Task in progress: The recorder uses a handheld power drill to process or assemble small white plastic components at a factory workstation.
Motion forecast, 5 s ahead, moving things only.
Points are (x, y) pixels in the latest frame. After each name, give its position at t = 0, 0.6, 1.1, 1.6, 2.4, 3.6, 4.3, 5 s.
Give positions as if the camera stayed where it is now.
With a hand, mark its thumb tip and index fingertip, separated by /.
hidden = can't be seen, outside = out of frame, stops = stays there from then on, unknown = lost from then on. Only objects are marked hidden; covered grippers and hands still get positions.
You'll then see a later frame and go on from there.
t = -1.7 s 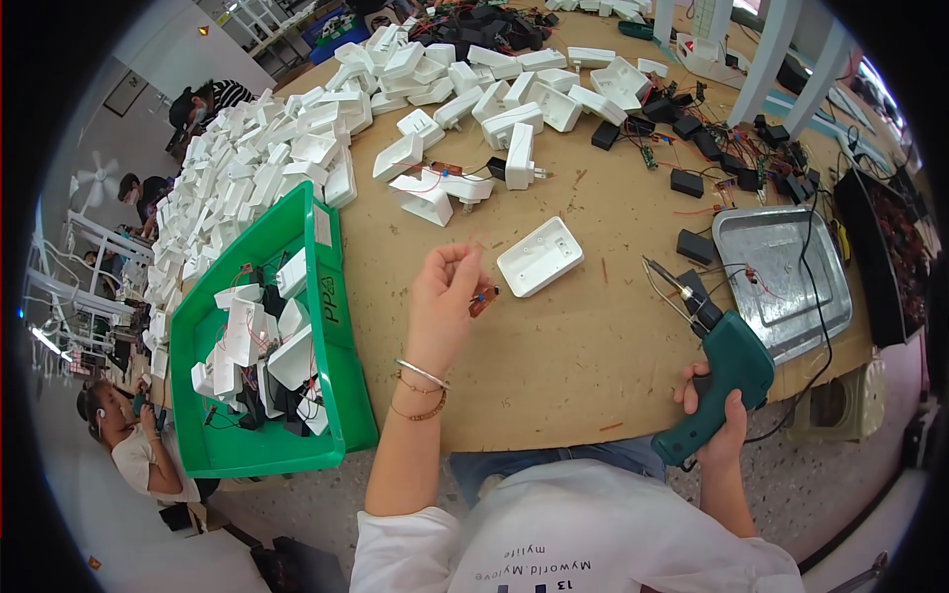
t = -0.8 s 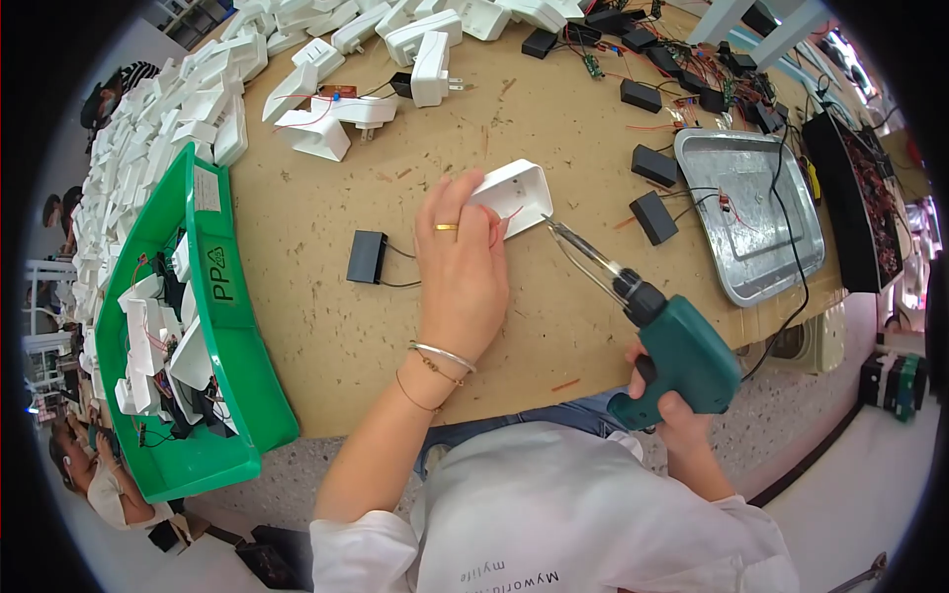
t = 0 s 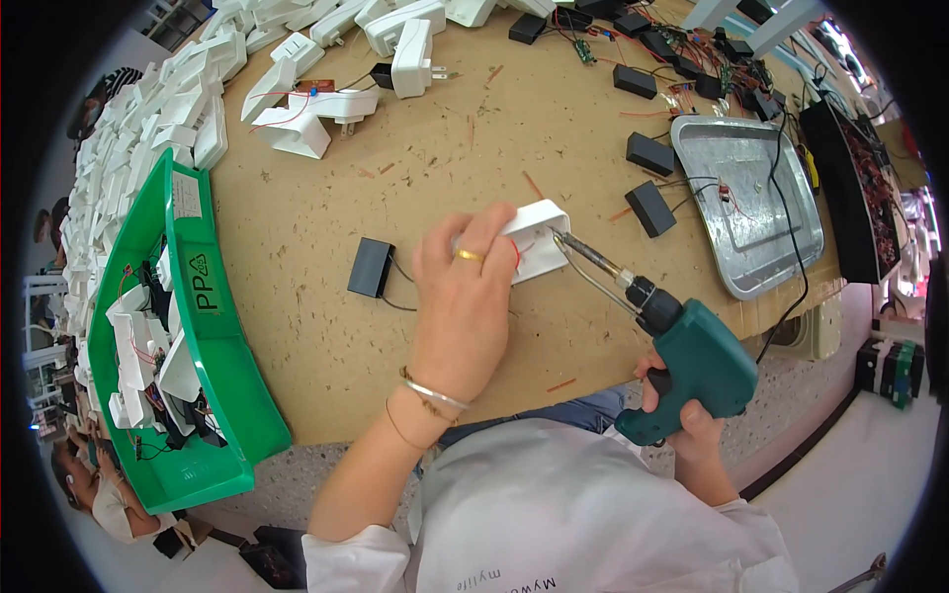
green soldering gun: (703, 356) (678, 373) (672, 367) (675, 365) stops
left hand: (502, 263)/(502, 248) (513, 273)/(511, 267) (510, 277)/(511, 270) (510, 279)/(513, 270) (511, 280)/(514, 268) (536, 290)/(514, 277) (529, 281)/(521, 263) (523, 265)/(513, 261)
right hand: (693, 409)/(654, 350) (644, 420)/(634, 363) (639, 414)/(633, 360) (641, 408)/(634, 370) (637, 413)/(631, 377) (652, 415)/(637, 364) stops

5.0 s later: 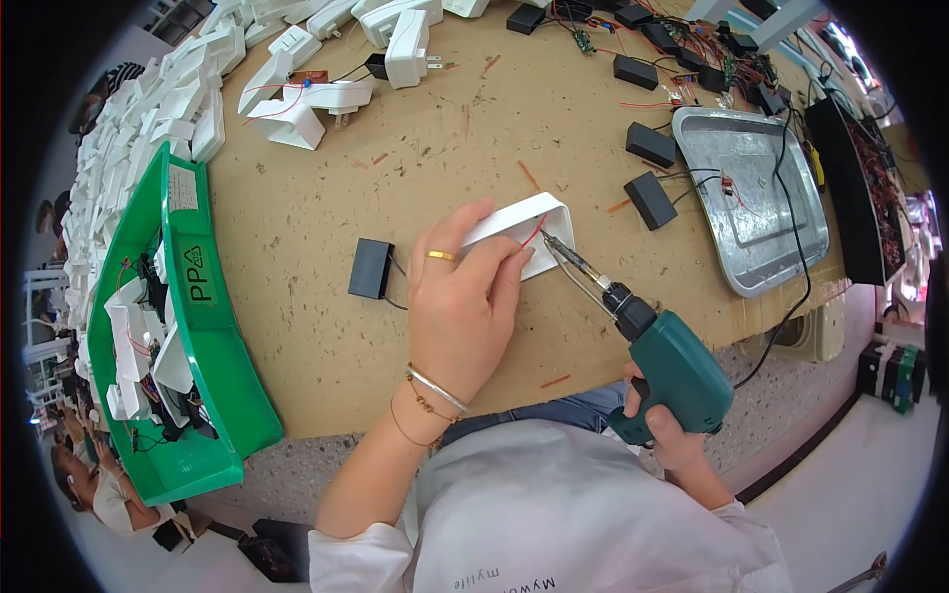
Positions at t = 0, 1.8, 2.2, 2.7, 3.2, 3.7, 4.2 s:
green soldering gun: (679, 368) (672, 379) (672, 379) (694, 413) (689, 405) (664, 386) (670, 379)
left hand: (517, 258)/(506, 254) (522, 275)/(517, 271) (520, 275)/(515, 270) unknown
right hand: (648, 415)/(629, 364) (629, 423)/(628, 373) (630, 422)/(627, 377) (650, 446)/(648, 391) (646, 442)/(637, 397) (618, 417)/(622, 399) (632, 417)/(631, 368)

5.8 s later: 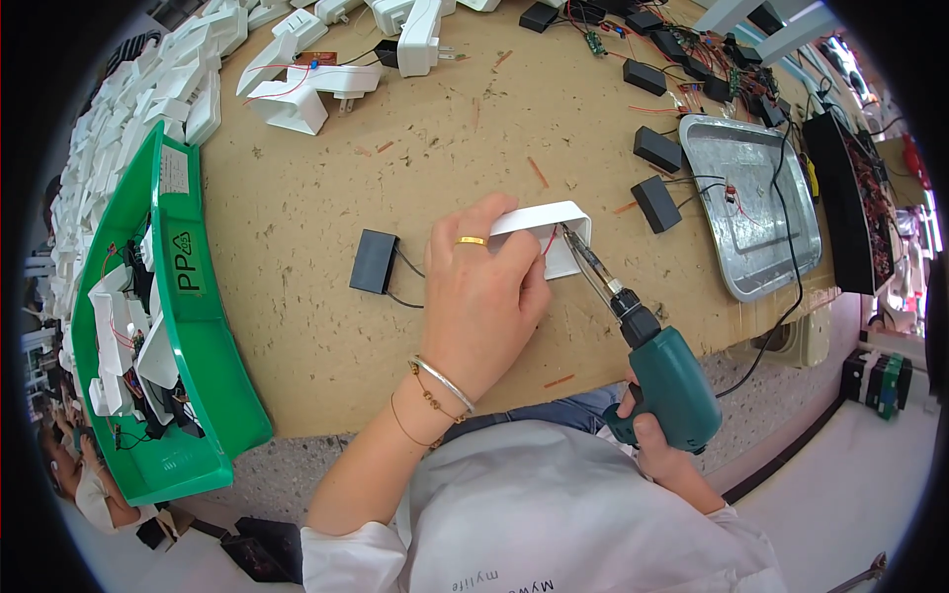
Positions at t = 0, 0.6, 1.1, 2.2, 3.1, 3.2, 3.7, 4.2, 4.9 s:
green soldering gun: (673, 384) (671, 383) (670, 383) (680, 388) (725, 344) (722, 332) (714, 308) (705, 316) (704, 316)
white plastic plug housing: (538, 242) (538, 240) hidden (539, 240) (534, 245) (523, 244) (86, 339) (111, 329) (111, 329)
black capacitor with wired circuit board: (374, 261) (375, 260) hidden (375, 261) (379, 258) (368, 261) (133, 424) hidden hidden
right hand: (632, 423)/(628, 369) (635, 421)/(629, 364) (630, 424)/(628, 366) (641, 428)/(635, 369) (708, 392)/(670, 339) (708, 382)/(666, 331) (707, 347)/(670, 305) (697, 360)/(658, 316) (695, 363)/(655, 315)

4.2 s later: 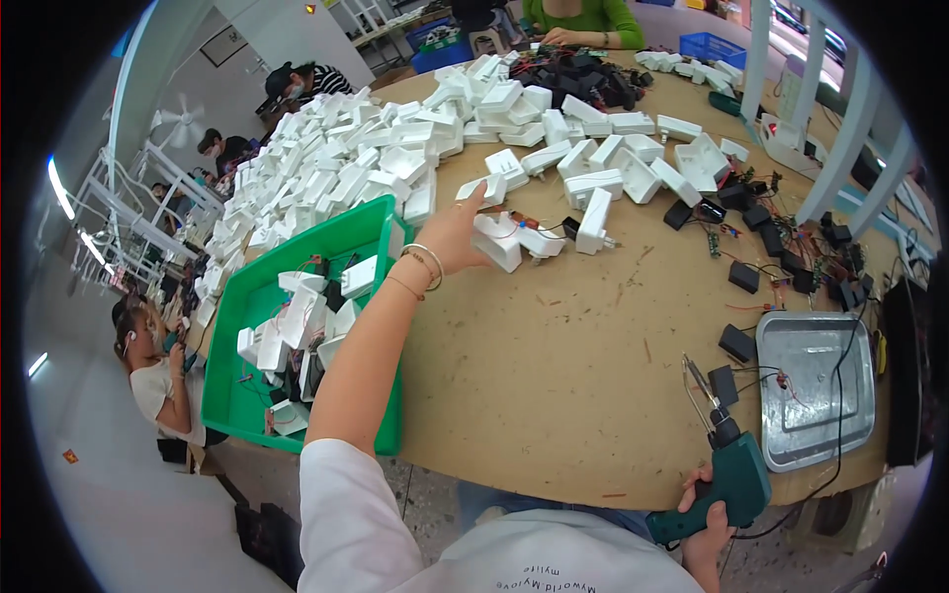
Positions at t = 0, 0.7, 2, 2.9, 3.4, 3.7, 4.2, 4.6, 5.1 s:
green soldering gun: (738, 474) (736, 473) (743, 482) (739, 479) (739, 478) (738, 480) (746, 471) (747, 474) (719, 504)
white plastic plug housing: (595, 221) (595, 221) (602, 366) (596, 399) (611, 401) (611, 401) (611, 401) (620, 397) (620, 396)
black capacitor with wired circuit board: (571, 228) (582, 241) (596, 236) (596, 236) (596, 236) (584, 302) (550, 389) stops
left hand: (486, 263)/(476, 191) (541, 282)/(549, 256) (584, 394)/(594, 314) (581, 411)/(570, 379) (607, 310)/(620, 295) (548, 286)/(555, 281) (586, 434)/(581, 429) (613, 413)/(604, 410) (610, 410)/(606, 405)
right hand: (718, 504)/(706, 470) (715, 504)/(703, 468) (720, 515)/(709, 470) (717, 506)/(706, 467) (717, 507)/(709, 466) (717, 508)/(708, 467) (729, 499)/(713, 461) (729, 507)/(712, 468) (691, 536)/(693, 490)

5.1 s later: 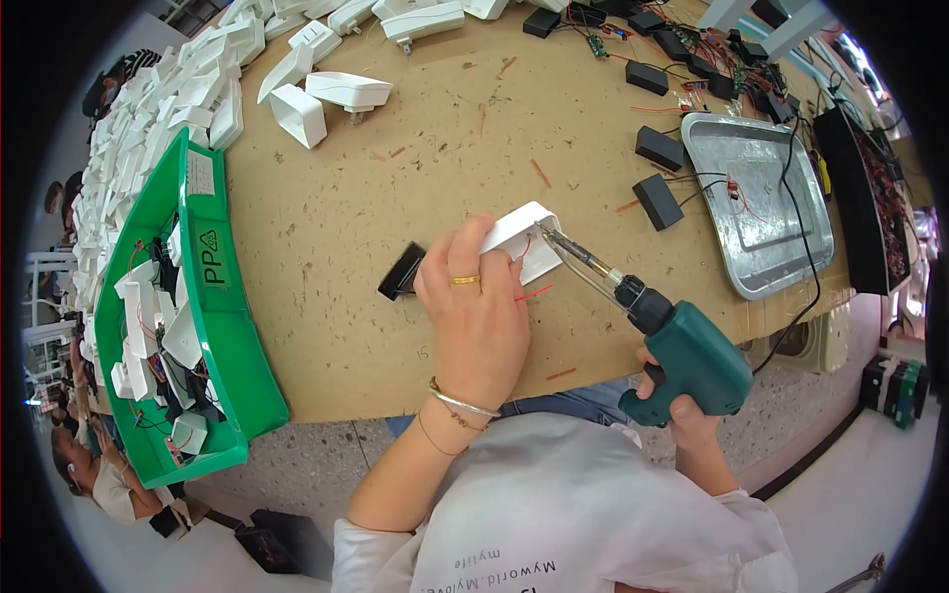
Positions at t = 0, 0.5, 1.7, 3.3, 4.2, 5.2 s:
green soldering gun: (697, 356) (685, 360) stops
right hand: (678, 406)/(654, 342) (654, 408)/(651, 341) (643, 395)/(644, 349) stops

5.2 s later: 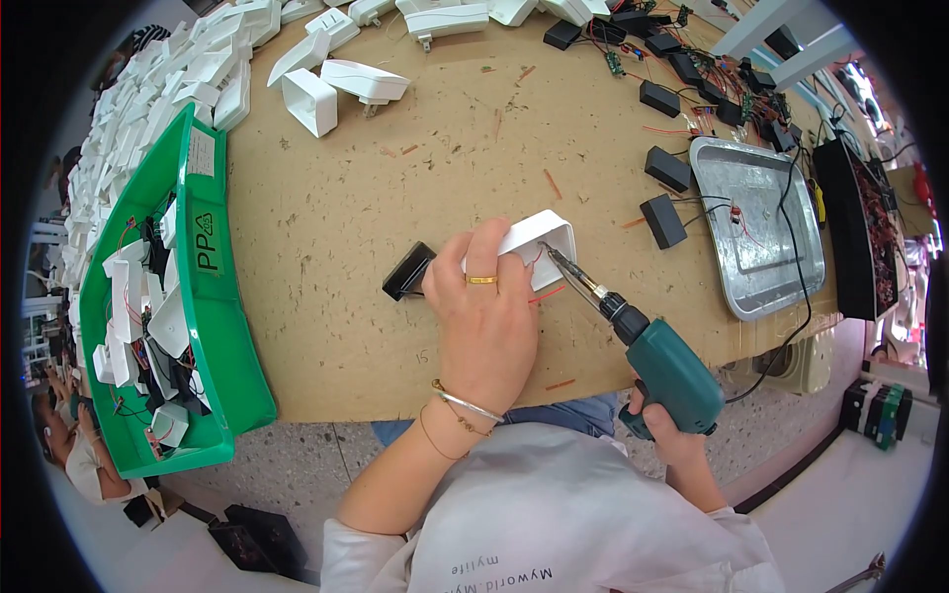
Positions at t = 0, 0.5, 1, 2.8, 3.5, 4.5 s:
green soldering gun: (675, 372) (676, 371) (669, 373) (672, 369) (688, 368) (678, 391)
white plastic plug housing: (530, 251) (530, 251) hidden (512, 267) (509, 256) (518, 256)
right hand: (636, 407)/(643, 369) (640, 409)/(646, 363) (632, 406)/(637, 374) (644, 405)/(631, 366) (664, 410)/(640, 357) (641, 425)/(643, 375)

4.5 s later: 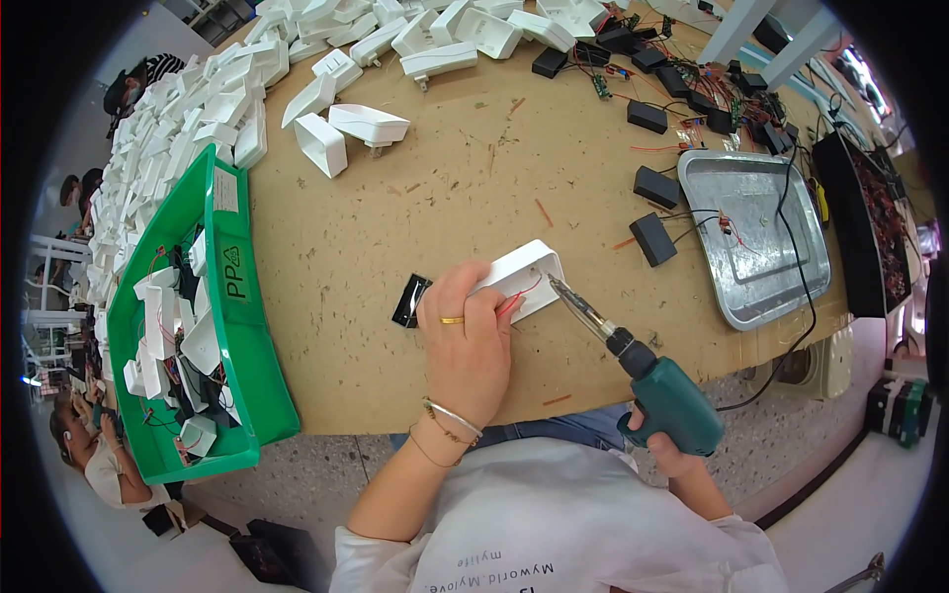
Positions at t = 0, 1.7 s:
green soldering gun: (676, 403) (664, 386)
right hand: (640, 437)/(643, 389) (628, 419)/(633, 390)

